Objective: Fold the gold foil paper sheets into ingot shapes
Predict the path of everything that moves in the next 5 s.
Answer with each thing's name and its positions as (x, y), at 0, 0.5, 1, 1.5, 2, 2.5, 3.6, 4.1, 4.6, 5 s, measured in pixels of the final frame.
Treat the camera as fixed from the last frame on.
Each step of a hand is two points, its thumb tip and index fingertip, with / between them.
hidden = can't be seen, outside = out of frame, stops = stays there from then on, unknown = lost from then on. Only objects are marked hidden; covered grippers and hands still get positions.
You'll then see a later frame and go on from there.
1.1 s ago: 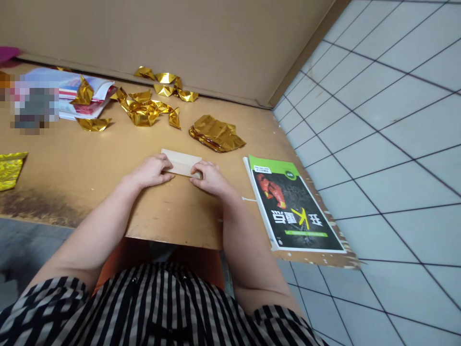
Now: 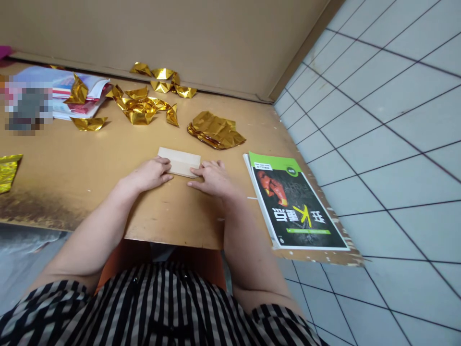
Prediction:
left hand: (171, 175)/(168, 177) (167, 165)/(165, 169) (166, 165)/(168, 148) (165, 164)/(171, 152) (169, 170)/(169, 169) (175, 175)/(173, 170) (166, 171)/(176, 174) (180, 174)/(184, 167) (176, 177)/(184, 164) (174, 179)/(173, 161)
right hand: (186, 182)/(187, 175) (194, 170)/(194, 177) (192, 168)/(194, 149) (193, 169)/(189, 159) (191, 177)/(186, 173) (186, 180)/(186, 173) (178, 174)/(173, 162) (184, 171)/(188, 165) (170, 176)/(177, 160) (173, 177)/(182, 160)

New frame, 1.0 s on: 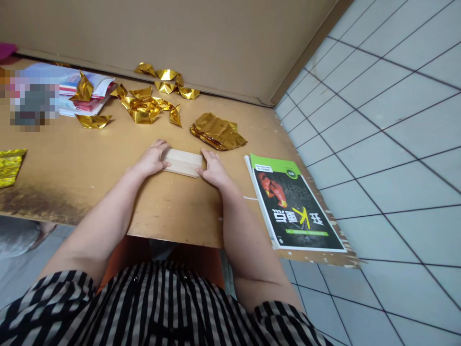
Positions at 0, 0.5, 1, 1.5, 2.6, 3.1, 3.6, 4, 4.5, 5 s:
left hand: (169, 164)/(172, 147) (168, 163)/(174, 152) (172, 169)/(172, 168) (178, 175)/(175, 169) (169, 170)/(179, 174) (183, 174)/(186, 166) (178, 177)/(186, 163) (177, 178)/(175, 161) (167, 166)/(171, 163) (167, 163)/(168, 167)
right hand: (194, 168)/(196, 149) (196, 168)/(191, 159) (193, 177)/(188, 173) (188, 180)/(188, 173) (181, 174)/(175, 162) (187, 171)/(190, 164) (172, 175)/(180, 159) (176, 176)/(185, 160) (182, 172)/(192, 157) (172, 176)/(173, 165)

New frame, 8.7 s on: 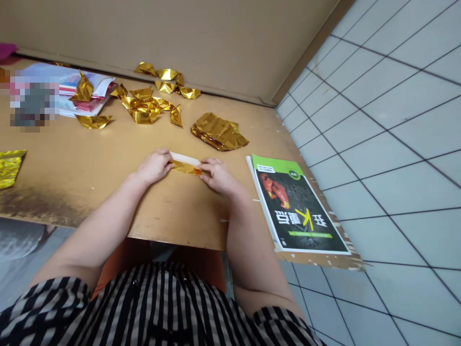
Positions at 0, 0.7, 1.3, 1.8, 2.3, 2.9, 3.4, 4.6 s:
left hand: (171, 164)/(171, 165) (186, 181)/(189, 168) (188, 185)/(190, 169) (187, 186)/(189, 171) (172, 159)/(180, 151) (169, 158)/(173, 159) (169, 162)/(173, 164) (174, 168)/(187, 163)
right hand: (198, 174)/(190, 170) (194, 165)/(192, 166) (192, 164)/(195, 164) (193, 161)/(198, 162) (194, 162)/(193, 160) (194, 162)/(190, 164) (197, 168)/(188, 171) (180, 170)/(180, 159)

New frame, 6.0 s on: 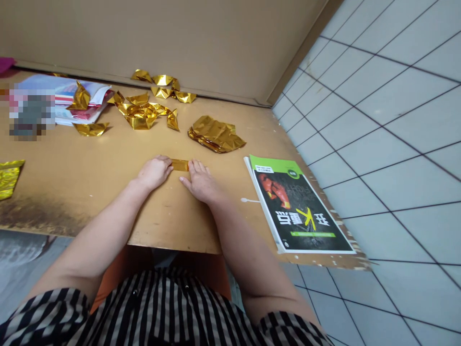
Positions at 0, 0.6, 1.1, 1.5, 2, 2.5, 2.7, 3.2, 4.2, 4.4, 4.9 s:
right hand: (178, 175)/(186, 162) (170, 177)/(174, 162) (169, 176)/(175, 160) (169, 175)/(175, 160) (177, 177)/(183, 162) (179, 178)/(184, 163) (179, 178)/(185, 163) (166, 176)/(174, 162) (185, 170)/(184, 164) (192, 166)/(187, 169) (194, 165)/(194, 165)

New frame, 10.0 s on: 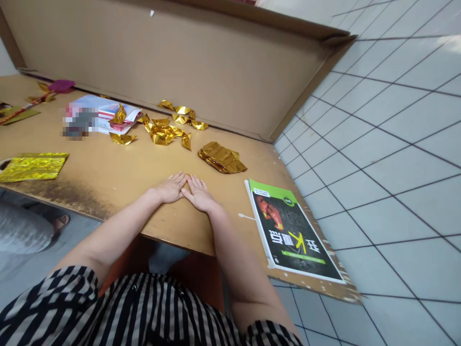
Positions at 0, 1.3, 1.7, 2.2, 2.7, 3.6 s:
left hand: (187, 192)/(188, 177) (179, 184)/(180, 176) (177, 180)/(179, 179) (177, 180)/(178, 181) (177, 171)/(176, 176) (180, 181)/(175, 183)
right hand: (178, 186)/(184, 175) (194, 187)/(190, 178) (197, 185)/(190, 183) (199, 182)/(195, 185) (196, 175)/(197, 181) (205, 171)/(208, 179)

